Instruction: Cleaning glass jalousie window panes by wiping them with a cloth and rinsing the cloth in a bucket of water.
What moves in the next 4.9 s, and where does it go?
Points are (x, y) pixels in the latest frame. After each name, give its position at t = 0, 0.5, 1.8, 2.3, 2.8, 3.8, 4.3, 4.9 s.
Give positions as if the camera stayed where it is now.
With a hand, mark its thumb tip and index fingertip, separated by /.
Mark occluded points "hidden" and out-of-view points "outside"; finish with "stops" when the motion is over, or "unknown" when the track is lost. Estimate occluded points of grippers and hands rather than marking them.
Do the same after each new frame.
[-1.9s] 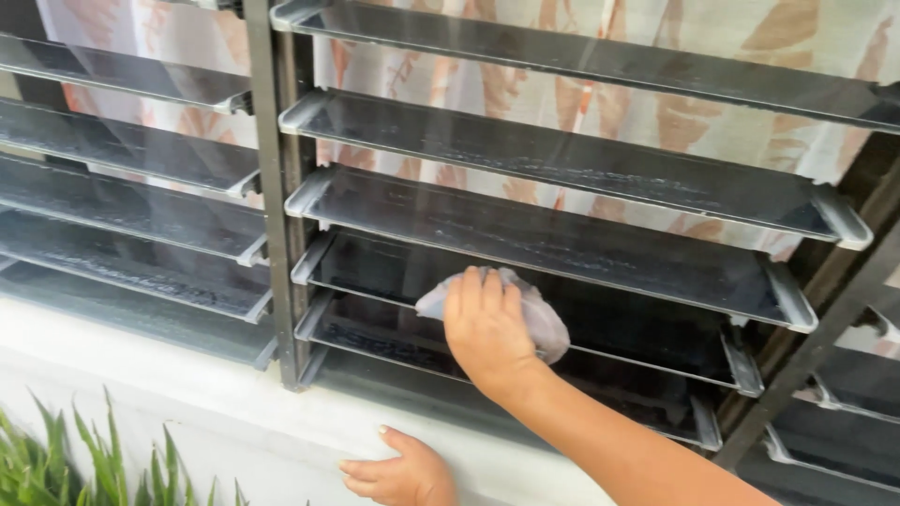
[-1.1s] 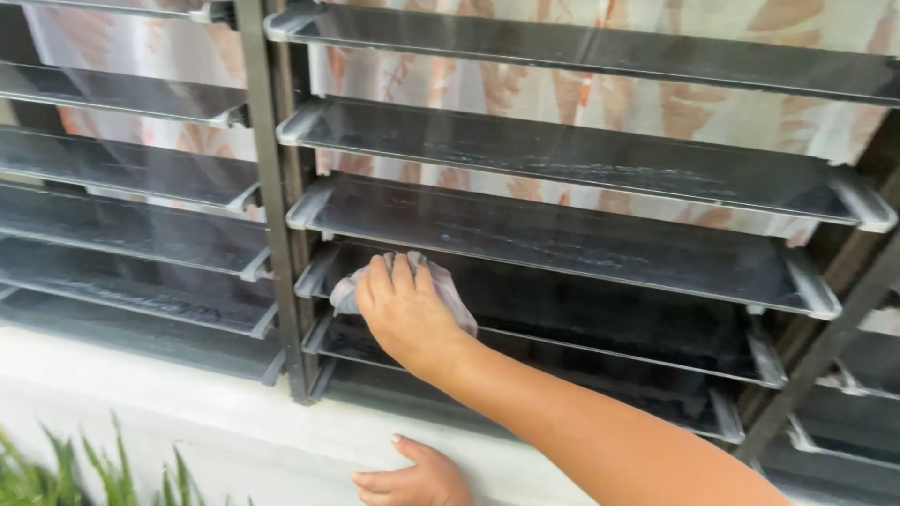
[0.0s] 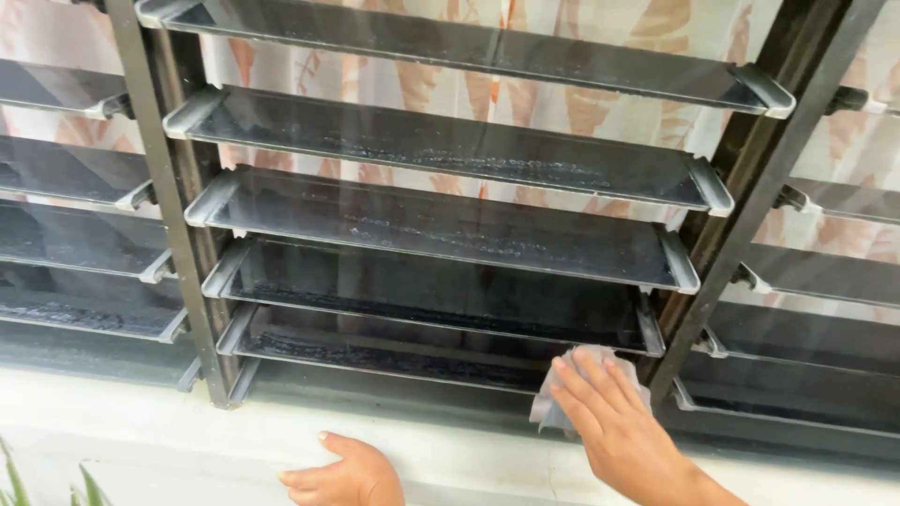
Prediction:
gray-blue cleaning cloth: (585, 389) (553, 381) (276, 347) (286, 322) (449, 352) (540, 426) (536, 417) (517, 416)
left hand: (324, 434)/(284, 476) (321, 436)/(279, 480) (330, 431)/(283, 477) (332, 434)/(288, 478) (327, 434)/(282, 482) (362, 418)/(291, 423) (368, 411)/(354, 374) (366, 410)/(338, 379)
right hand: (586, 425)/(553, 378) (530, 387)/(517, 359) (215, 338)/(253, 299) (257, 290)/(273, 317) (421, 303)/(436, 312) (539, 416)/(539, 389) (514, 383)/(519, 387) (494, 398)/(500, 402)

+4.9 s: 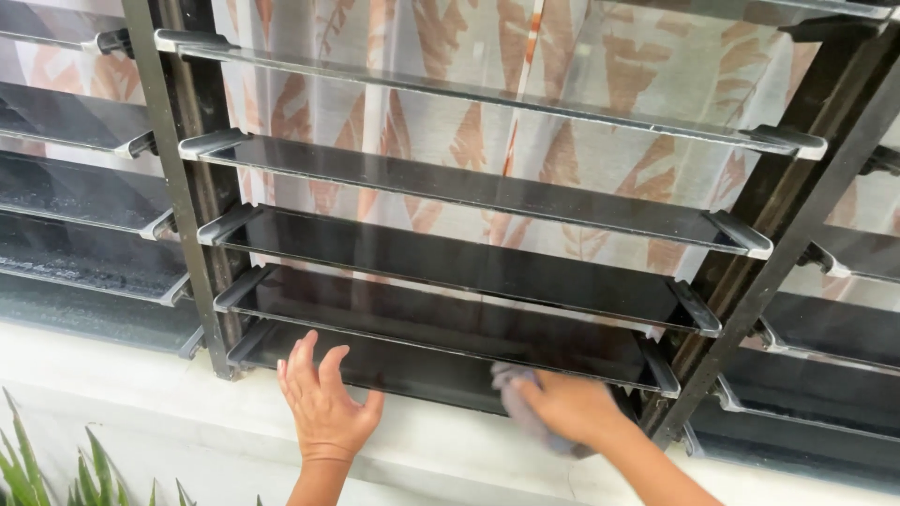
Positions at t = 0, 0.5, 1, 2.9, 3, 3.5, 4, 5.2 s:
gray-blue cleaning cloth: (534, 405) (407, 383) (542, 414) (549, 406) (539, 386) (409, 350) (314, 321) (568, 370)
right hand: (510, 383)/(516, 389) (369, 368)/(395, 357) (497, 379)/(521, 370) (555, 345)/(530, 347) (516, 328)/(510, 330) (404, 344)/(394, 344) (300, 321)/(288, 314) (555, 362)/(537, 346)

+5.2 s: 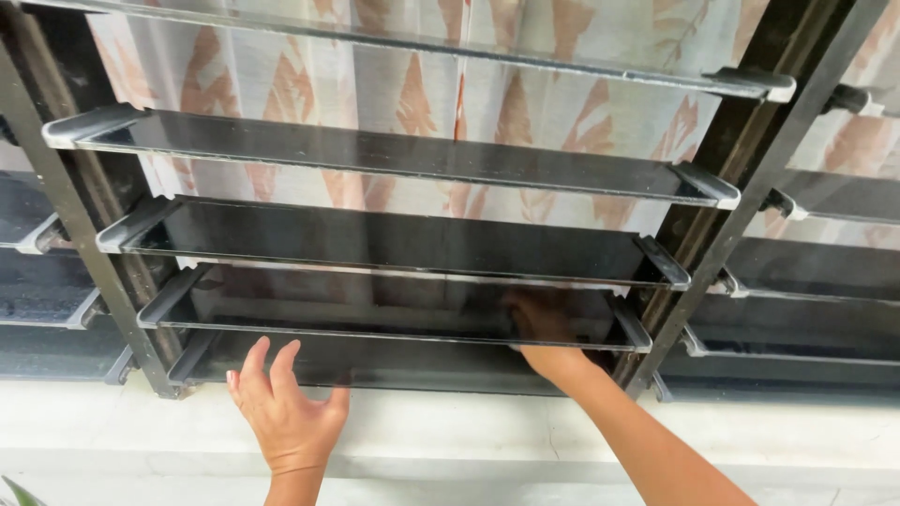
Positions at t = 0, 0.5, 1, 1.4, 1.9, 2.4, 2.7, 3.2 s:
gray-blue cleaning cloth: (534, 326) (513, 386) (493, 380) (386, 378) (536, 396) (343, 361) (276, 353) (411, 382)
left hand: (345, 368)/(293, 347) (341, 371)/(293, 350) (335, 377)/(287, 348) (305, 372)/(272, 350) (349, 359)/(242, 359) (268, 369)/(201, 385) (237, 398)/(178, 409) (267, 388)/(180, 393)
right hand: (521, 320)/(503, 306) (501, 396)/(536, 413) (405, 374)/(444, 363) (342, 421)/(330, 401) (516, 379)/(510, 351) (272, 363)/(281, 349) (197, 367)/(211, 332) (375, 400)/(373, 349)

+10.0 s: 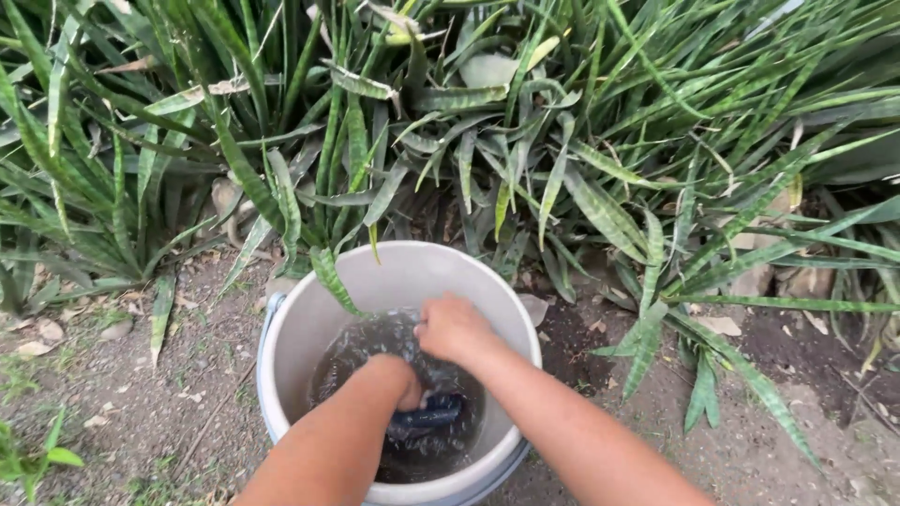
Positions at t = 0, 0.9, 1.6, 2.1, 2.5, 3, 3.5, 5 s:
gray-blue cleaning cloth: (429, 412) (422, 297) (396, 335) (393, 335) (390, 334) (386, 334) (383, 343) (397, 320)
left hand: (413, 401)/(407, 392) (444, 260)/(427, 265) (415, 290)/(404, 292) (355, 424)/(353, 417) unknown
right hand: (417, 328)/(426, 322) (406, 324)/(401, 314) (412, 353)/(427, 313) (404, 371)/(409, 364) (416, 367)/(421, 367) (384, 296)/(375, 313) (372, 315)/(359, 293) (417, 329)/(422, 335)

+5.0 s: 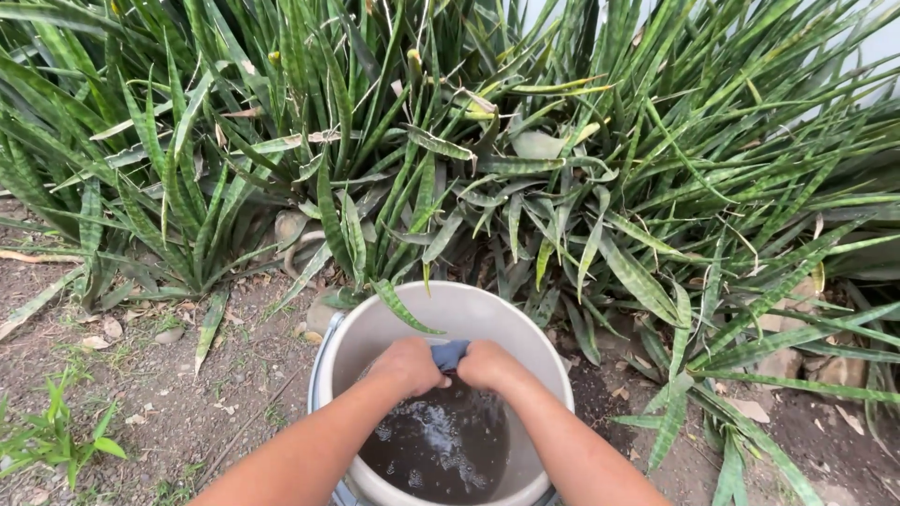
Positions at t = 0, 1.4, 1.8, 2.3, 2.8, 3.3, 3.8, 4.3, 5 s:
gray-blue cleaning cloth: (447, 357) (453, 415) (456, 349) (455, 374) (447, 388) (476, 359) (468, 410) (453, 379) (450, 351)
left hand: (451, 385)/(425, 368) (465, 337)/(464, 356) (489, 358)/(469, 336) (478, 317)/(480, 306) (444, 298)/(449, 343) (479, 326)/(459, 309) (449, 381)/(476, 379) (435, 390)/(438, 391) (448, 378)/(437, 329)
right hand: (464, 369)/(467, 376) (458, 403)/(458, 396) (479, 319)/(478, 333) (429, 402)/(420, 377) (431, 417)/(440, 412) (477, 415)/(489, 407) (476, 459)/(493, 441) (474, 389)/(466, 367) (460, 380)/(461, 350)

